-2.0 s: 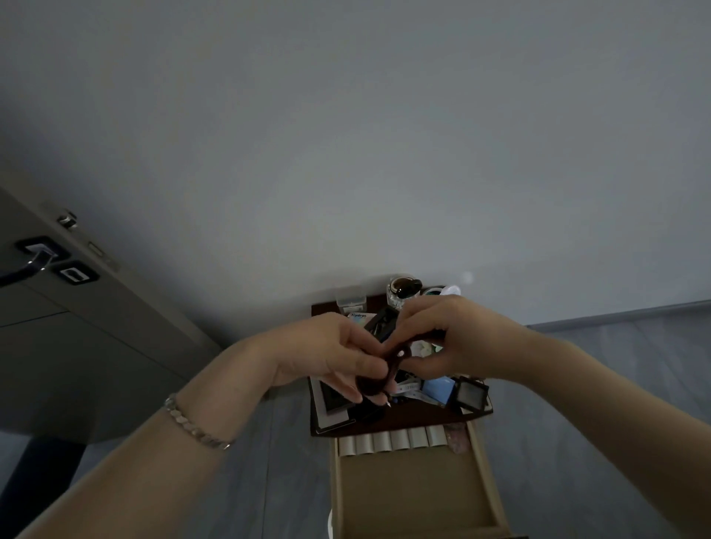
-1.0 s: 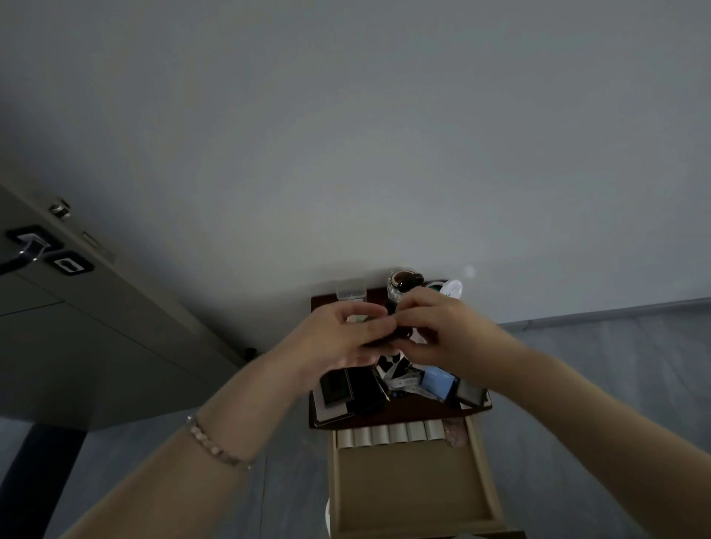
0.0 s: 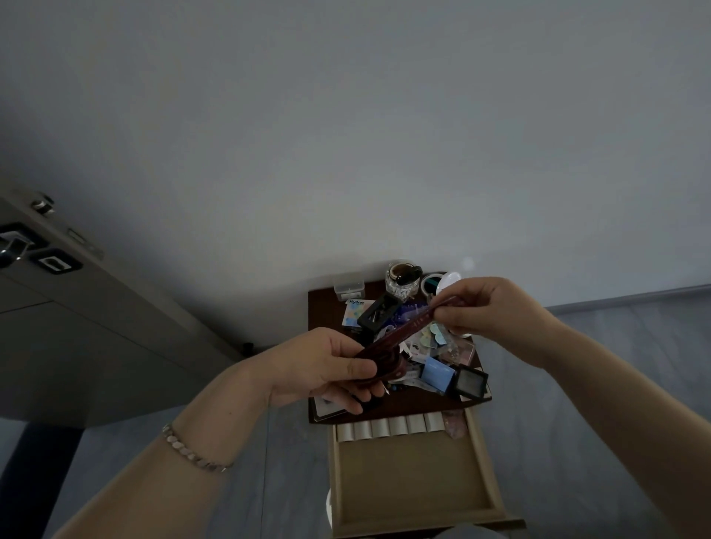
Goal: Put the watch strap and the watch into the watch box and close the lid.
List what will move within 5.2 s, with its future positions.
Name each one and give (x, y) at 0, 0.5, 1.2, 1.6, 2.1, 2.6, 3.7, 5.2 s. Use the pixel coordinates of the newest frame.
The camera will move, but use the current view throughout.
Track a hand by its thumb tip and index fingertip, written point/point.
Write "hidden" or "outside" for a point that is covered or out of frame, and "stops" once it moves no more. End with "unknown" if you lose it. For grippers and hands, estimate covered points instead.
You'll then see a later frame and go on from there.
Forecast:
dark red strap: (391, 347) (377, 318) (376, 354) (348, 357) (351, 366) (336, 363) (340, 355) (318, 381)
maroon box base with foam lining: (336, 382) (336, 382) (336, 382) (336, 382) (340, 378) (330, 378) (341, 370) (319, 401)
left hand: (379, 371)/(389, 380) (376, 315)/(389, 321) (371, 373)/(377, 344) (350, 362)/(355, 361) (318, 366)/(310, 361) (326, 362)/(316, 364) (328, 344)/(331, 351) (312, 367)/(306, 366)
right hand: (432, 315)/(427, 308) (388, 340)/(380, 323) (380, 368)/(369, 347) (341, 358)/(339, 374) (351, 364)/(348, 375) (335, 364)/(338, 362) (339, 357)/(340, 357) (362, 378)/(373, 369)

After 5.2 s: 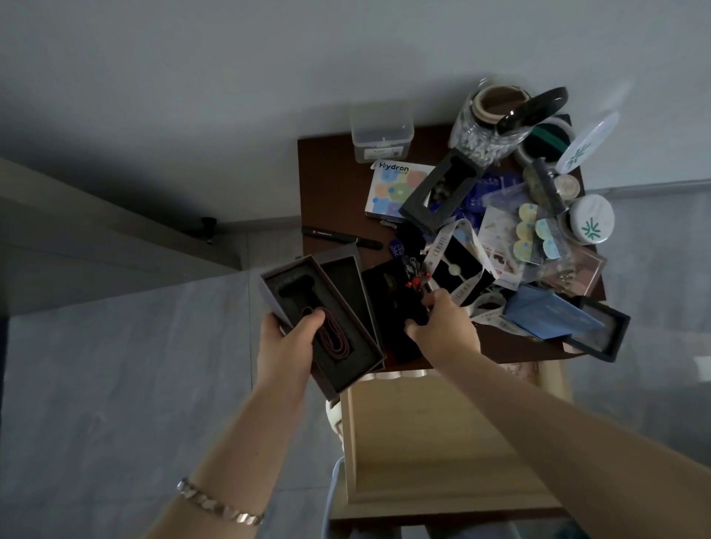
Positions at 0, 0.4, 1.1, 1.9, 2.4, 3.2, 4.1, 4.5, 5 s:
dark red strap: (331, 333) (354, 336) hidden hidden hidden hidden hidden hidden hidden
maroon box base with foam lining: (322, 326) (345, 324) (374, 320) (352, 361) (338, 357) (415, 344) (443, 355) (443, 355) (456, 359)
black velvet pad: (394, 309) (435, 287) (409, 338) (354, 356) (341, 354) (414, 343) (441, 362) (439, 366) (452, 363)
metal keychain with red stars: (416, 276) (416, 276) (416, 276) (416, 276) (413, 289) (440, 343) (477, 341) (473, 339) (486, 336)
left hand: (318, 308)/(306, 301) (342, 310)/(322, 286) (349, 296)/(368, 285) (329, 321)/(336, 323) (316, 322)/(318, 314) (394, 306)/(402, 304) (436, 324)/(428, 309) (437, 330)/(426, 307) (461, 343)/(434, 310)
right hand: (407, 317)/(426, 298) (444, 290)/(432, 288) (428, 332)/(433, 296) (374, 351)/(374, 332) (432, 302)/(438, 298) (458, 378)/(459, 382) (459, 341)/(452, 311) (450, 349)/(434, 328) (471, 350)/(460, 324)

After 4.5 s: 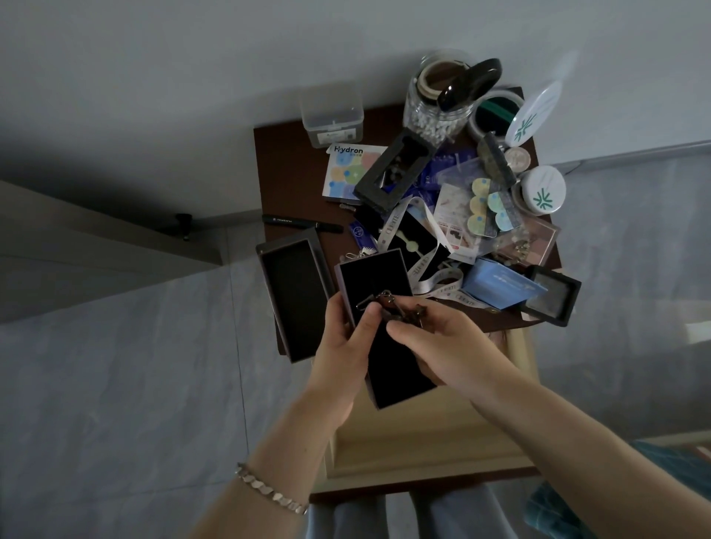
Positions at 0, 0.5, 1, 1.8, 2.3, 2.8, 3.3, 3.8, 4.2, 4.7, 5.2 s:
maroon box base with foam lining: (384, 328) (394, 329) (385, 327) (384, 333) (377, 328) (381, 326) (383, 325) (376, 332) (366, 350) (337, 335) (263, 330)
black velvet pad: (388, 339) (397, 336) (388, 335) (390, 336) (380, 330) (387, 329) (387, 329) (379, 334) (367, 353) (339, 337) (265, 331)
metal keychain with red stars: (398, 308) (411, 304) (396, 318) (397, 325) (408, 300) (397, 305) (389, 296) (378, 314) (369, 325) (332, 315) (252, 311)
left hand: (379, 304)/(372, 284) (399, 315)/(377, 286) (383, 314)/(369, 285) (386, 322)/(370, 285) (371, 309)/(358, 286) (380, 304)/(367, 280) (373, 301)/(370, 281) (361, 299)/(357, 283) (361, 321)/(350, 300) (321, 307)/(315, 296) (241, 306)/(241, 300)
right hand: (387, 320)/(370, 302) (405, 320)/(395, 296) (386, 329)/(380, 292) (389, 340)/(371, 298) (403, 309)/(399, 270) (401, 318)/(408, 266) (389, 306)/(391, 281) (389, 309)/(389, 285) (375, 321)/(369, 310) (328, 344)/(347, 310) (289, 332)/(305, 308)

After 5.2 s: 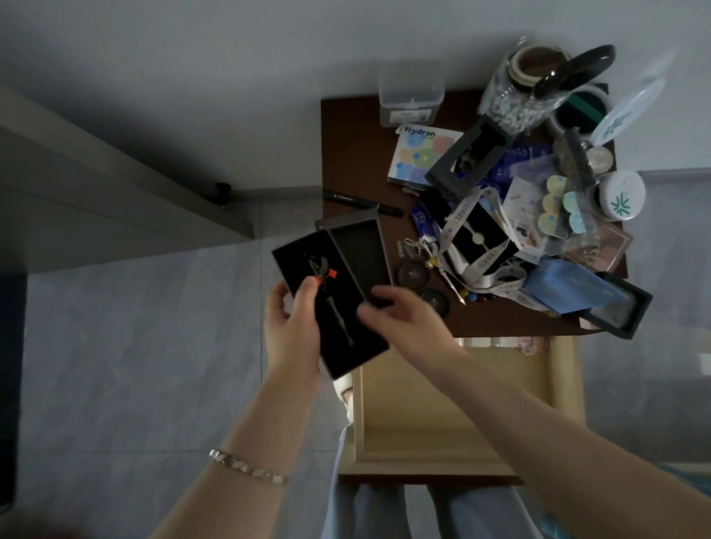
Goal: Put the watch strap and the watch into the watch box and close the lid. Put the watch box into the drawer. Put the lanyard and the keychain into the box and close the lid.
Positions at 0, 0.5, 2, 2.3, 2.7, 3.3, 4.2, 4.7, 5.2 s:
maroon box base with foam lining: (330, 304) (309, 311) (450, 434) (396, 401) (380, 396) hidden hidden hidden hidden
maroon box lid: (361, 253) (373, 283) (451, 431) (396, 398) (381, 394) stops
black velvet pad: (331, 306) (310, 312) hidden hidden hidden hidden hidden hidden hidden
metal keychain with red stars: (325, 283) (310, 290) hidden hidden hidden hidden hidden hidden hidden
pale pink box base: hidden hidden hidden hidden hidden hidden (337, 276) (355, 289) (361, 274)
pale pink box lid: hidden (355, 278) (355, 278) (355, 278) (355, 278) (355, 267) (397, 268) (418, 257) (418, 246)
left hand: (313, 277)/(308, 271) (294, 280)/(283, 268) (354, 372)/(365, 372) (350, 366)/(347, 350) (349, 370)/(350, 345) (316, 278)/(337, 278) (314, 239)/(356, 261) (338, 258)/(355, 269) (340, 240)/(350, 252)
right hand: (358, 309)/(369, 287) (402, 275)/(406, 260) (435, 407)/(436, 404) (397, 381)/(404, 377) (401, 400)/(393, 388) (336, 302)/(377, 254) (372, 312)/(410, 251) (443, 273)/(425, 259) (449, 190)/(454, 160)

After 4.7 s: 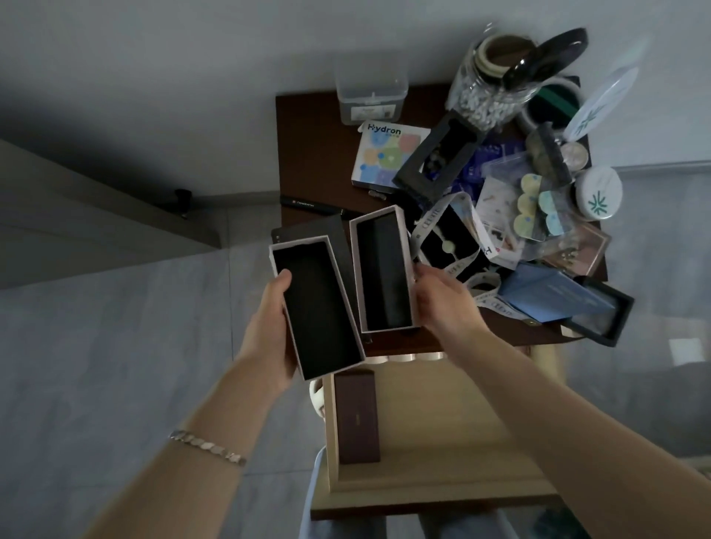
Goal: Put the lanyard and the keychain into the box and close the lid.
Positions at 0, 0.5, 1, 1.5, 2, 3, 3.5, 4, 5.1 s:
pale pink box base: (317, 307) (324, 290) (316, 295) (327, 302) (307, 303) (321, 291) stops
pale pink box lid: (383, 270) (382, 259) (382, 259) (382, 259) (385, 268) (545, 190) (548, 210) (574, 201) hidden
black foam insert with cutout: (438, 158) (445, 151) (330, 297) (329, 302) (307, 302) (321, 288) stops
white printed lanyard: (453, 244) (453, 244) (453, 244) (453, 244) (453, 244) (453, 244) (437, 249) (458, 236) hidden
left hand: (294, 273)/(317, 284) (297, 253)/(311, 265) (286, 255)/(318, 264) (289, 273)/(319, 278) (301, 281)/(274, 267) (419, 214)/(387, 201) (405, 247)/(392, 216) (403, 214)/(413, 218) unknown
right hand: (413, 286)/(393, 271) (418, 193)/(421, 159) (365, 343)/(338, 324) (355, 356)/(335, 339) (397, 285)/(423, 261) (536, 225)/(524, 220) (521, 245)/(520, 238) (552, 244)/(537, 238) unknown

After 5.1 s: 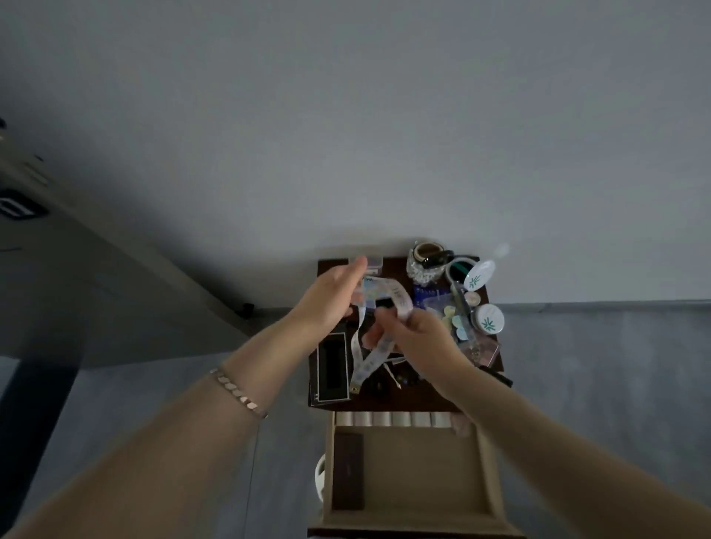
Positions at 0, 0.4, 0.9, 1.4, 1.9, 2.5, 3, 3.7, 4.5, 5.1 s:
white printed lanyard: (380, 322) (441, 288) (462, 391) (485, 510) (484, 404) (543, 463) (534, 491) (551, 483) outside (501, 473)
left hand: (368, 254)/(383, 269) (420, 367)/(422, 371) (431, 309)/(457, 267) (430, 288)/(452, 268) (393, 245)/(408, 242) (407, 306)/(409, 291) (445, 303)/(466, 298) (442, 357)/(456, 322) (438, 392)/(435, 363) (437, 395)/(444, 331)
right hand: (374, 310)/(369, 338) (484, 181)/(453, 179) (450, 321)/(453, 237) (378, 361)/(379, 324) (417, 326)/(396, 342) (440, 286)/(423, 330) (434, 299)/(423, 327) (423, 344)/(433, 383) (433, 352)/(420, 405) (419, 352)/(416, 374)

